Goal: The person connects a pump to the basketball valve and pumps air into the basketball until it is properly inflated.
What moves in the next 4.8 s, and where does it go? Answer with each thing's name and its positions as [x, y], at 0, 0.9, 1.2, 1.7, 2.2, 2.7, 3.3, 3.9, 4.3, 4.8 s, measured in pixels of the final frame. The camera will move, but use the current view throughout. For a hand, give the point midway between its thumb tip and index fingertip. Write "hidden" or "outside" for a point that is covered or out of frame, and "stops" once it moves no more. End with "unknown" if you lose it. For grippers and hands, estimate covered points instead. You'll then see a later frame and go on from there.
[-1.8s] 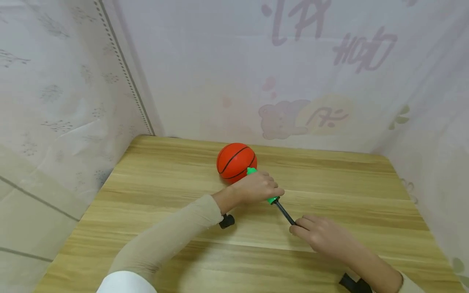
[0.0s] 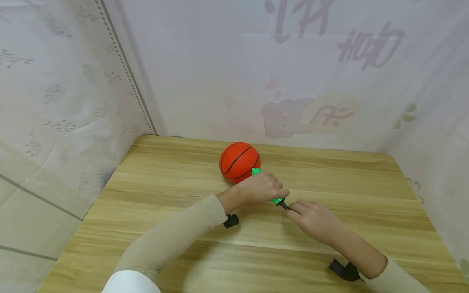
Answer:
right hand: [283, 217] [291, 224] [284, 217] [310, 246] [288, 219] [306, 239] [292, 223] [305, 238] [302, 235] [286, 218]

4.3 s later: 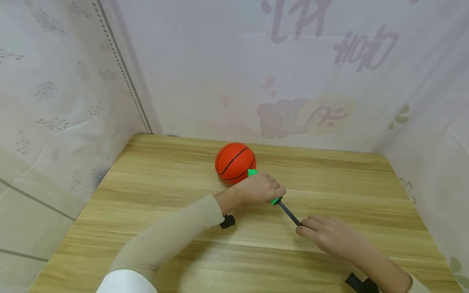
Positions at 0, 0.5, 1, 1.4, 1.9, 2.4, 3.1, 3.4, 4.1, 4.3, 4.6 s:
right hand: [297, 235] [282, 218] [305, 241] [283, 217] [296, 235] [290, 229] [298, 237] [301, 242] [285, 218] [295, 234] [299, 239]

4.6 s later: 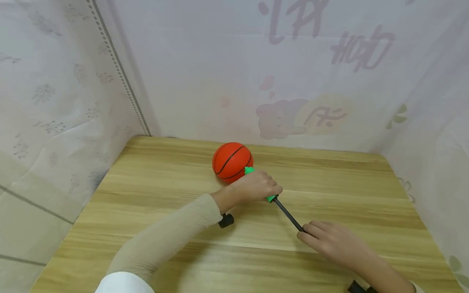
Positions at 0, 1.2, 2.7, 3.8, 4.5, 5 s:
right hand: [299, 239] [299, 242] [279, 219] [285, 223] [299, 238] [286, 225]

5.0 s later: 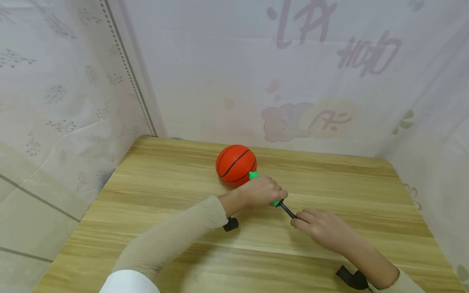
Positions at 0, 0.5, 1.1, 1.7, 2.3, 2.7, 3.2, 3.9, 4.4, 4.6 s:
small orange basketball: [236, 166] [236, 166] [236, 166] [236, 166] [240, 170] [237, 173] [239, 172] [242, 174] stops
green hand pump with black plunger: [267, 190] [266, 189] [267, 189] [268, 189] [276, 194] [279, 185] [279, 184] [281, 185] [287, 186] [287, 186]
left hand: [271, 197] [270, 197] [271, 197] [275, 200] [246, 177] [245, 175] [247, 173] [251, 175] [255, 179] [253, 179]
right hand: [291, 227] [289, 227] [303, 241] [285, 213] [295, 217] [299, 201] [290, 194] [257, 183] [262, 187] [262, 187]

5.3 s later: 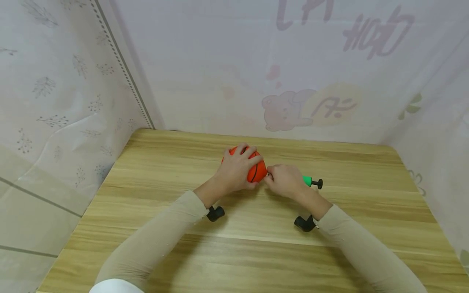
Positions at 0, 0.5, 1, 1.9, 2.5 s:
green hand pump with black plunger: [292, 178] [294, 179] [296, 180] [302, 180] [305, 179]
right hand: [267, 180] [269, 180] [271, 181] [276, 181] [278, 181]

